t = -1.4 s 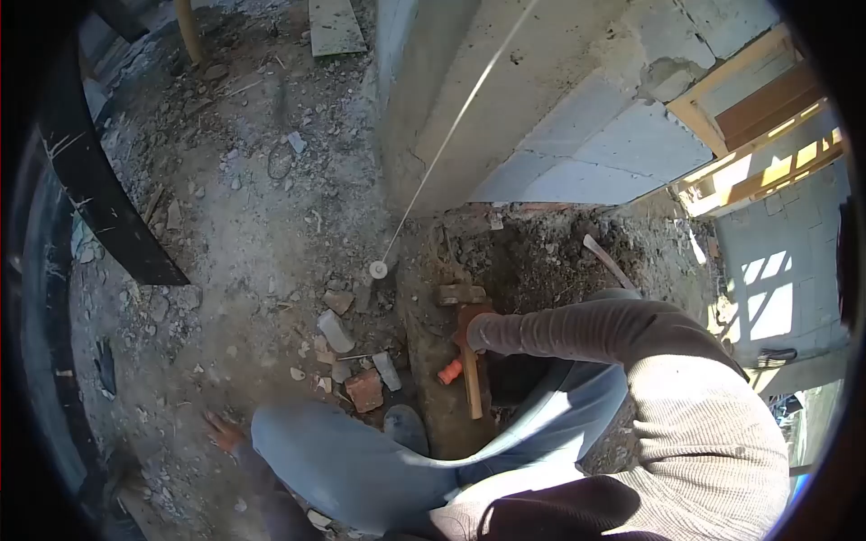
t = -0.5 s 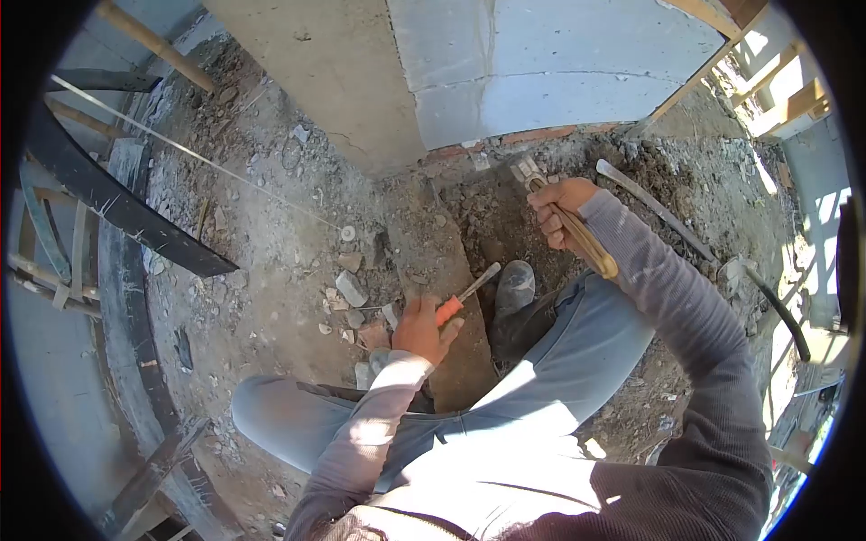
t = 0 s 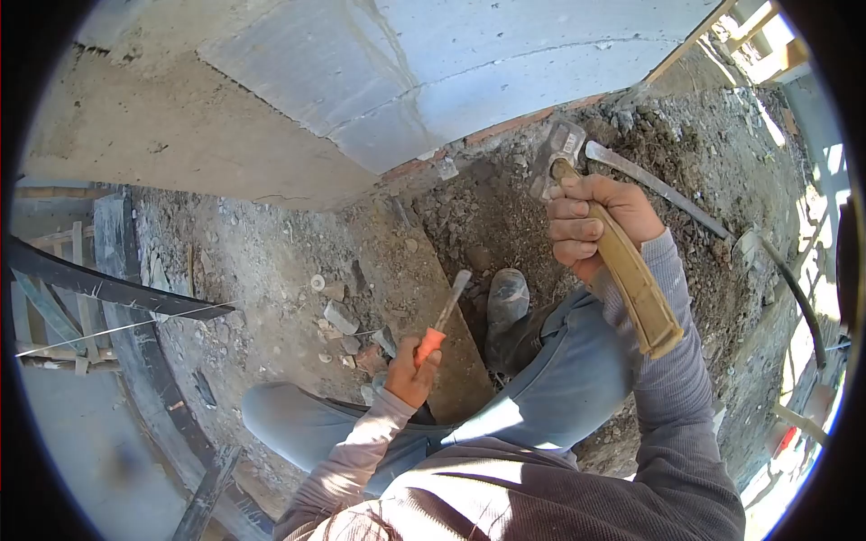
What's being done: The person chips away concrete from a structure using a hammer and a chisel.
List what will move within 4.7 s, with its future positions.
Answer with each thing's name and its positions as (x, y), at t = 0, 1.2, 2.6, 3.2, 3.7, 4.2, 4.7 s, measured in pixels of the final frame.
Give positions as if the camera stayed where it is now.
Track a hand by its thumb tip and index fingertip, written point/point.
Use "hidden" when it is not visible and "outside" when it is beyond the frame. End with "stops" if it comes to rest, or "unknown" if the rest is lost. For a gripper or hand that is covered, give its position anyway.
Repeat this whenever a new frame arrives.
sledge hammer with wooden handle: (602, 237) (596, 225) (572, 242) (513, 297) (505, 305) (482, 317) (471, 326)
chisel with orange handle: (438, 329) (447, 247) (430, 228) (429, 203) (432, 200) (430, 188) (428, 199)
left hand: (435, 356)/(420, 340) (460, 252)/(460, 253) (407, 247)/(422, 241) (400, 210)/(409, 211) (400, 212)/(404, 214) (387, 210)/(389, 211) (387, 219)/(395, 218)
right hand: (569, 182)/(578, 191) (562, 166)/(570, 178) (549, 213)/(537, 215) (502, 290)/(496, 294) (492, 294)/(489, 302) (467, 304)/(468, 313) (456, 317)/(462, 328)

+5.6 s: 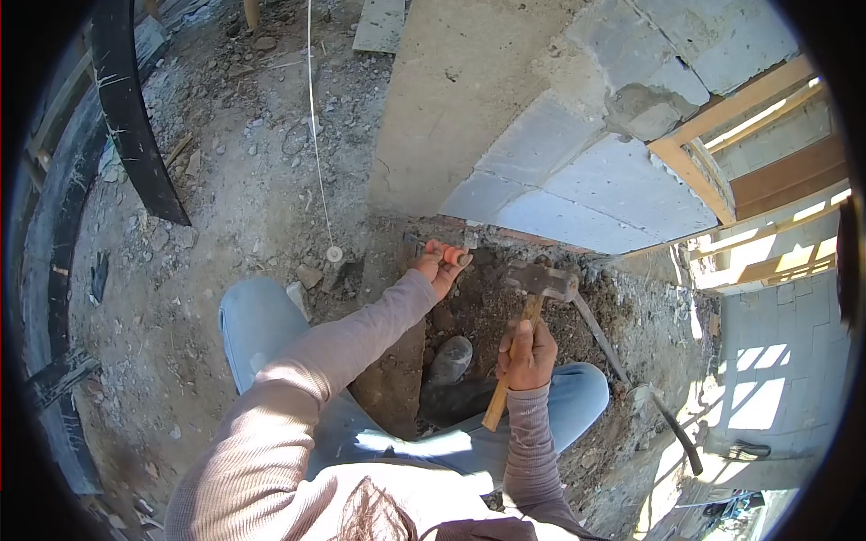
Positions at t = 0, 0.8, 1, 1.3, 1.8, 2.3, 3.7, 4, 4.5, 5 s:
sledge hammer with wooden handle: (525, 329) (580, 325) (559, 317) (596, 327) (512, 310) (498, 314) (479, 312) (446, 301) (475, 292) (481, 330)
chisel with orange handle: (441, 252) (442, 253) (444, 252) (445, 250) (447, 244) (447, 233) (416, 247) (414, 251) (424, 241) (413, 244)
left hand: (438, 244)/(445, 243) (445, 249)/(447, 248) (446, 248)/(450, 248) (452, 248)/(455, 247) (451, 239)/(452, 240) (441, 225)/(443, 226) (405, 237)/(416, 237) (408, 244)/(417, 242) (416, 233)/(424, 234) (402, 235)/(410, 232)
right hand: (529, 320)/(514, 326) (594, 324)/(572, 316) (577, 311)/(553, 310) (612, 325)/(588, 319) (520, 296)/(505, 308) (504, 301)/(491, 314) (469, 317)/(467, 317) (443, 314)/(448, 310) (463, 297)/(465, 305) (456, 324)/(463, 305)

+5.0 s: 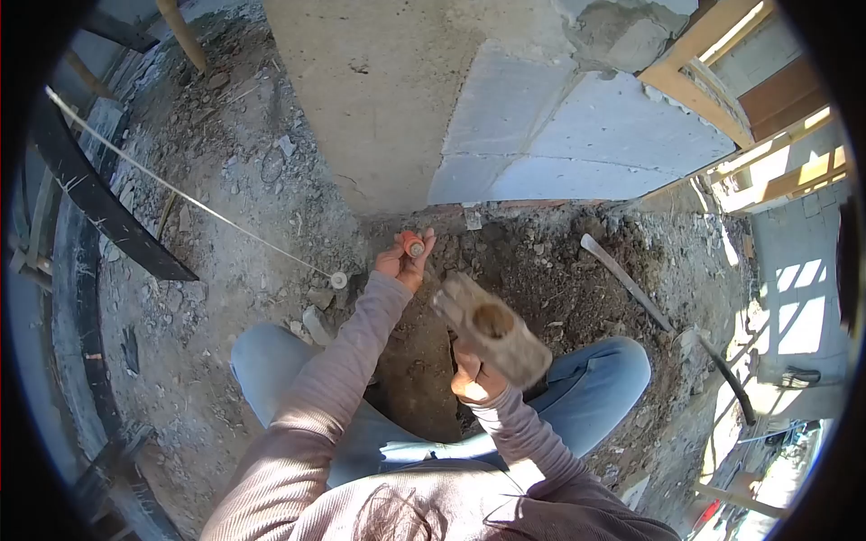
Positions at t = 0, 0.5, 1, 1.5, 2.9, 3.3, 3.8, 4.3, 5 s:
sledge hammer with wooden handle: (484, 341) (414, 332) (420, 297) (439, 315) (484, 265) (496, 260) (451, 262) (459, 276) (535, 302)
chisel with orange handle: (410, 243) (401, 248) (409, 242) (416, 260) (429, 230) (438, 222) (414, 225) (423, 231) (483, 286)
left hand: (396, 237)/(403, 232) (395, 246)/(404, 236) (386, 240)/(396, 235) (409, 248)/(424, 257) (417, 223)/(428, 222) (423, 218)/(427, 218) (409, 215)/(423, 209) (419, 227)/(425, 224) (477, 267)/(484, 273)
right hand: (455, 339)/(459, 318) (426, 333)/(441, 322) (419, 314)/(430, 314) (435, 331)/(442, 331) (470, 264)/(475, 268) (476, 263)/(477, 268) (457, 265)/(468, 276) (453, 279)/(454, 294) (540, 295)/(523, 313)

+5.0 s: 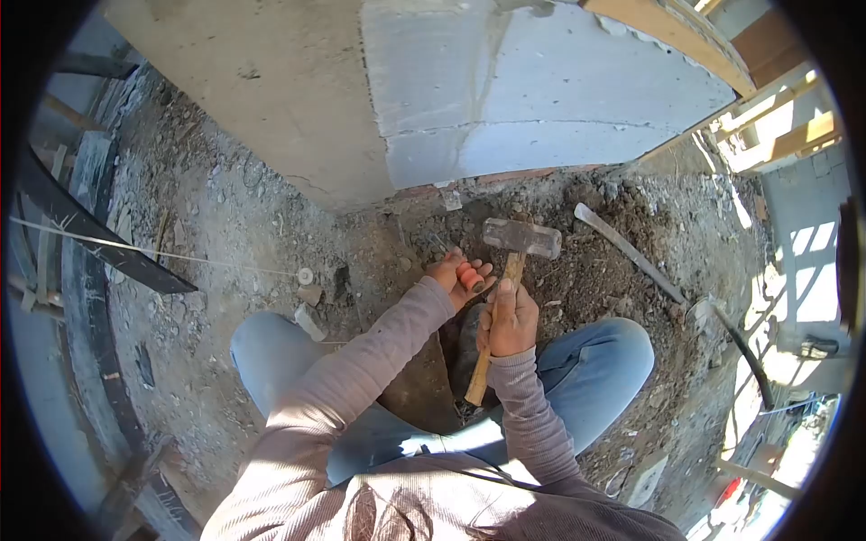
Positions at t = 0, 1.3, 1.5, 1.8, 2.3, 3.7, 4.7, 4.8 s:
sledge hammer with wooden handle: (507, 288) (504, 292) (487, 298) (466, 304) (451, 315) (443, 299) (477, 320) (478, 317)
chisel with orange handle: (463, 270) (406, 270) (396, 259) (397, 246) (390, 247) (402, 222) (422, 228) (423, 225)
left hand: (455, 250)/(462, 256) (402, 251)/(412, 262) (395, 243)/(405, 252) (390, 230)/(403, 236) (384, 230)/(394, 239) (389, 206)/(391, 213) (408, 213)/(418, 218) (408, 211)/(416, 216)
right hand: (512, 280)/(495, 300) (507, 280)/(494, 301) (485, 287)/(477, 309) (464, 294)/(460, 314) (445, 310)/(447, 330) (431, 301)/(437, 307) (473, 310)/(467, 330) (472, 310)/(469, 330)

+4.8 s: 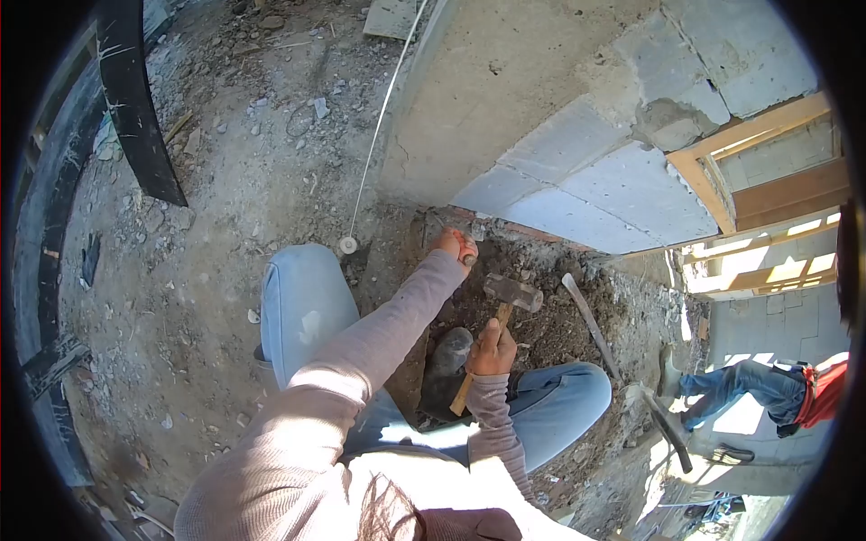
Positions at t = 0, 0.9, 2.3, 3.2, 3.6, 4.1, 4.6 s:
sledge hammer with wooden handle: (498, 327) (478, 278) (501, 301) (516, 265) (520, 283) (509, 307) (527, 313)
chisel with orange handle: (459, 242) (455, 234) (448, 251) (447, 218) (446, 216) (440, 258) (422, 268)
left hand: (449, 225)/(457, 232) (440, 227)/(448, 226) (442, 236)/(448, 242) (437, 205)/(440, 205) (436, 203)/(434, 204) (442, 243)/(445, 252) (428, 259)/(429, 273)
right hand: (496, 320)/(484, 337) (476, 280)/(474, 300) (501, 296)/(486, 312) (496, 270)/(490, 287) (487, 273)/(482, 285) (509, 302)/(496, 323) (531, 302)/(514, 321)

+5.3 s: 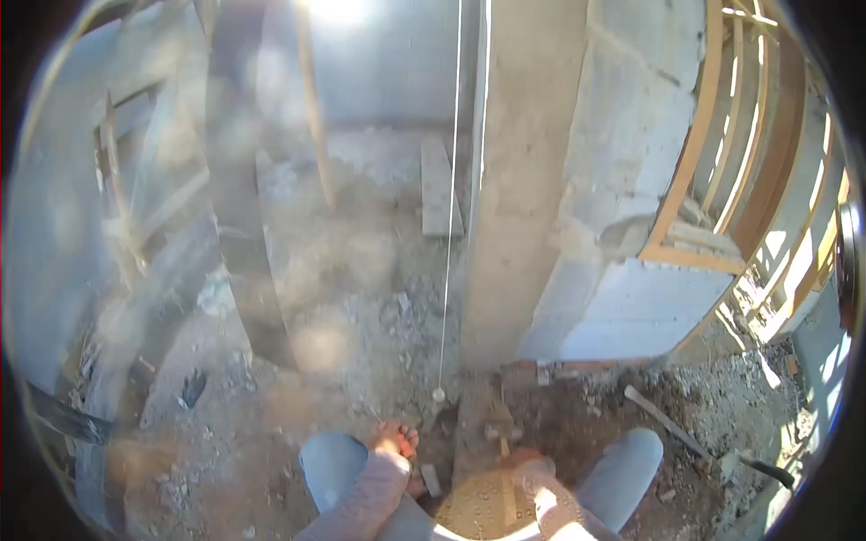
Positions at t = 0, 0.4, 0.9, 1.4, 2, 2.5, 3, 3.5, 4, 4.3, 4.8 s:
sledge hammer with wooden handle: (505, 446) hidden hidden hidden hidden hidden (502, 463) (502, 463) (502, 463) (504, 473) (506, 490)
chisel with orange handle: (394, 438) (359, 350) hidden hidden hidden hidden (332, 386) (308, 417) (400, 433) (446, 437) (505, 436)
left hand: (395, 420)/(393, 420) (350, 315)/(355, 319) (291, 248)/(295, 250) (347, 126)/(351, 127) (499, 170)/(500, 168) (539, 193)/(541, 188) (332, 377)/(336, 378) (299, 400)/(302, 399) (501, 325)/(517, 336) (614, 270)/(625, 282) (501, 425)/(512, 430)
right hand: (488, 425)/(508, 426) (569, 228)/(590, 231) (573, 182)/(595, 184) (696, 206)/(706, 213) (700, 325)/(707, 330) (683, 339)/(689, 344) (497, 467)/(509, 473) (477, 480)/(490, 481) (573, 425)/(568, 429) (739, 328)/(733, 332) (528, 458)/(527, 464)

